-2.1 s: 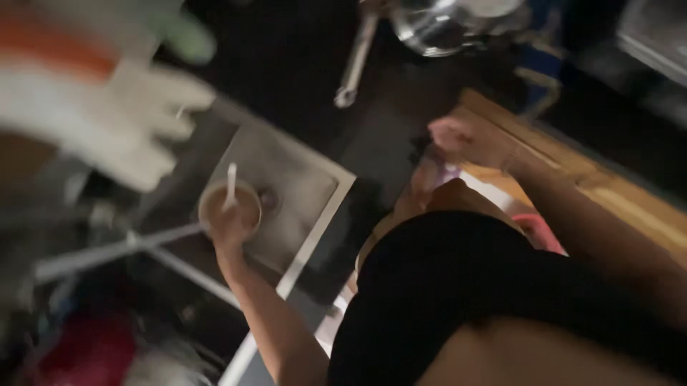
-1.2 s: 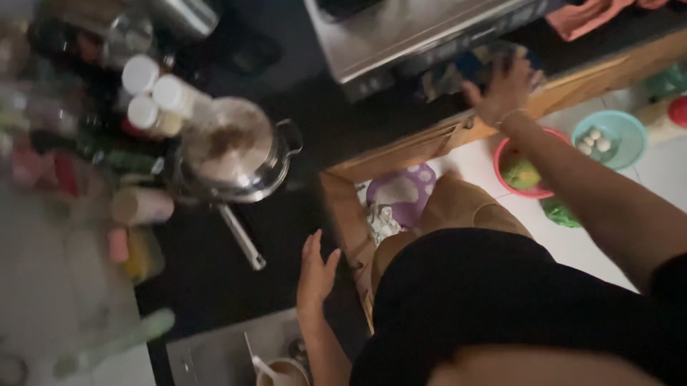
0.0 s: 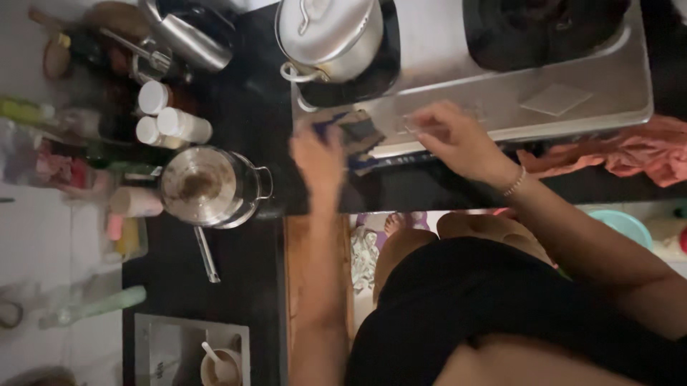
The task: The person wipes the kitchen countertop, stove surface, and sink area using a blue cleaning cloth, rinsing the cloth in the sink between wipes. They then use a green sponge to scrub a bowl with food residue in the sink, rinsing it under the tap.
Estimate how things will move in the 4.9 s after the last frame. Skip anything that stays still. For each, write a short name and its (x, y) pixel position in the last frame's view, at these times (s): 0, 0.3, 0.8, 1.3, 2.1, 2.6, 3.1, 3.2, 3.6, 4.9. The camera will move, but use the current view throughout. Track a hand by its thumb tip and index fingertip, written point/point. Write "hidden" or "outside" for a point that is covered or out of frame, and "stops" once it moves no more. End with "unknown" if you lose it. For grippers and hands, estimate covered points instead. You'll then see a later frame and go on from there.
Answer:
blue and beige striped cloth: (350, 139) (415, 123) outside (445, 22) (417, 98) (416, 99) (420, 91) (434, 83) (433, 19) (636, 58)
aluminium pot lid: (322, 21) (322, 21) (322, 21) (322, 21) (325, 15) (327, 11) stops
left hand: (342, 129)/(307, 120) (444, 136)/(408, 103) outside (460, 36)/outside (434, 110)/(423, 76) (434, 110)/(423, 75) (400, 110)/(390, 87) (389, 115)/(382, 91) (389, 116)/(374, 89) (391, 115)/(382, 90)
right hand: (422, 138)/(415, 118) (445, 133)/(435, 120) (481, 110)/(471, 101) (465, 94)/(455, 88) outside outside (393, 100)/(396, 71) (398, 123)/(406, 82) (400, 75)/(401, 23) (629, 65)/(648, 22)

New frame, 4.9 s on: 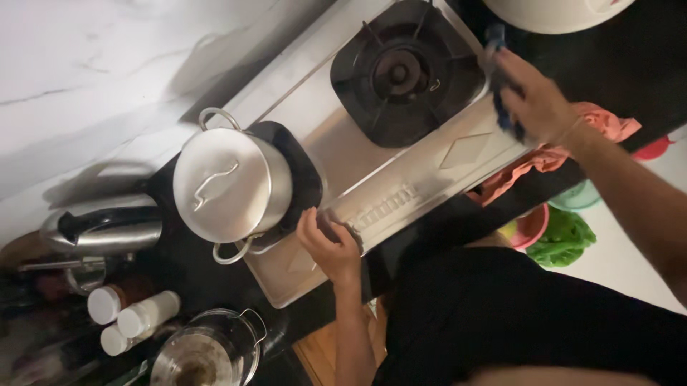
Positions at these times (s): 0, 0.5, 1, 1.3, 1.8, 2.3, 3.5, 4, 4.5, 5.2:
blue and beige striped cloth: (505, 88) outside (300, 40) (299, 81) (335, 177) (299, 317) outside outside outside outside
left hand: (332, 223)/(311, 208) (335, 221)/(317, 206) (336, 220)/(319, 205) (341, 216)/(320, 200) (356, 239)/(334, 227) outside outside outside outside outside
right hand: (502, 92)/(496, 53) outside (306, 48)/(279, 57) (312, 105)/(276, 105) (344, 202)/(327, 197) (294, 318)/(287, 316) outside outside outside outside

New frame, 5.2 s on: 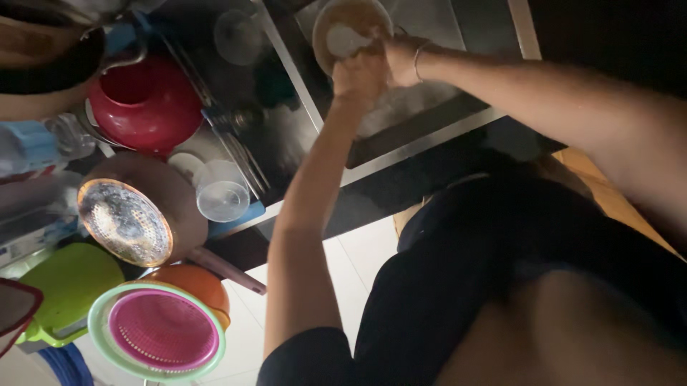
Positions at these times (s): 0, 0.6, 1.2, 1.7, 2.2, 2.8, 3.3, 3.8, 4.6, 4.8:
blue and beige striped cloth: (376, 59) (387, 90) (405, 60) (456, 28) (443, 83) (478, 120) (663, 44) outside outside outside
left hand: (382, 72)/(373, 66) (402, 102)/(391, 84) (361, 67)/(369, 47) (329, 13)/(342, 11) (313, 95)/(321, 87) (499, 143)/(497, 96) outside outside outside outside
right hand: (381, 80)/(362, 61) (404, 85)/(385, 64) (451, 49)/(446, 46) (560, 42)/(543, 28) (568, 113)/(542, 88) (568, 176)/(556, 156) (630, 249)/(623, 227) outside outside outside

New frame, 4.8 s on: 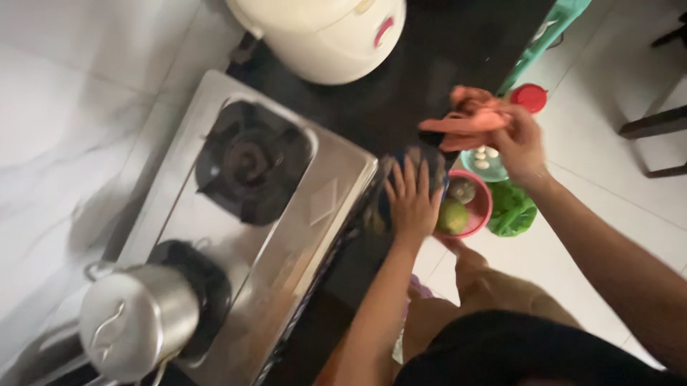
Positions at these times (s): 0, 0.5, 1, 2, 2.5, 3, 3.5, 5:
blue and beige striped cloth: (406, 188) (425, 45) (490, 31) (396, 143) (360, 254) (303, 352) (250, 353) (269, 373)
orange rag: (472, 118) (566, 198) (539, 211) (451, 78) (429, 54) stops
left hand: (443, 191)/(423, 162) (426, 5)/outside (531, 17)/outside (424, 154)/(384, 139) (365, 268)/(343, 254) (293, 332)/(269, 349) (261, 332)/(229, 339) (288, 345)/(263, 358)
right hand: (495, 128)/(494, 111) (602, 200)/(602, 193) (581, 212)/(578, 202) (484, 77)/(491, 50) (419, 168)/(409, 157) (378, 186)/(369, 184) (350, 270)/(344, 265) (357, 275)/(349, 271)

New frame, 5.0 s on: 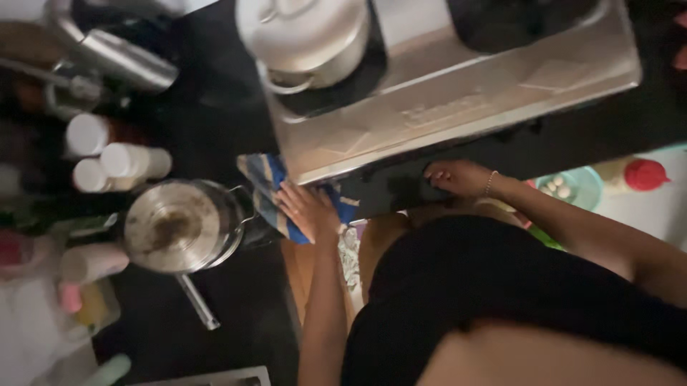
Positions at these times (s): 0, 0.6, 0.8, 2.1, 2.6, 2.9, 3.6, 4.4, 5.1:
blue and beige striped cloth: (288, 196) (324, 211) (356, 201) (272, 227) (269, 362) outside outside outside hidden
left hand: (320, 189)/(291, 181) (372, 195)/(349, 181) (421, 196)/(409, 173) (282, 246)/(259, 241) (290, 364)/(264, 385) outside outside outside unknown
right hand: (433, 182)/(424, 173) (478, 169)/(468, 165) (466, 181)/(458, 174) (434, 175)/(425, 174) (351, 220)/(345, 213) (304, 285)/(298, 283) (289, 322)/(288, 326) outside outside

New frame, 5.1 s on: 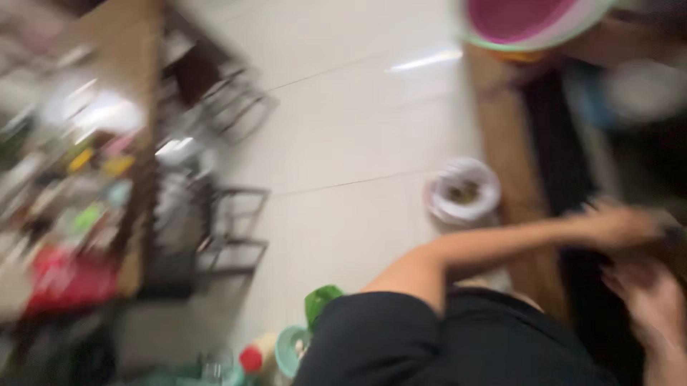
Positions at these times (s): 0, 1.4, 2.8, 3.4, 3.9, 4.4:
blue and beige striped cloth: hidden outside hidden hidden outside (591, 182)
right hand: (621, 267)/(625, 256) outside outside outside outside (581, 170)/(597, 175)

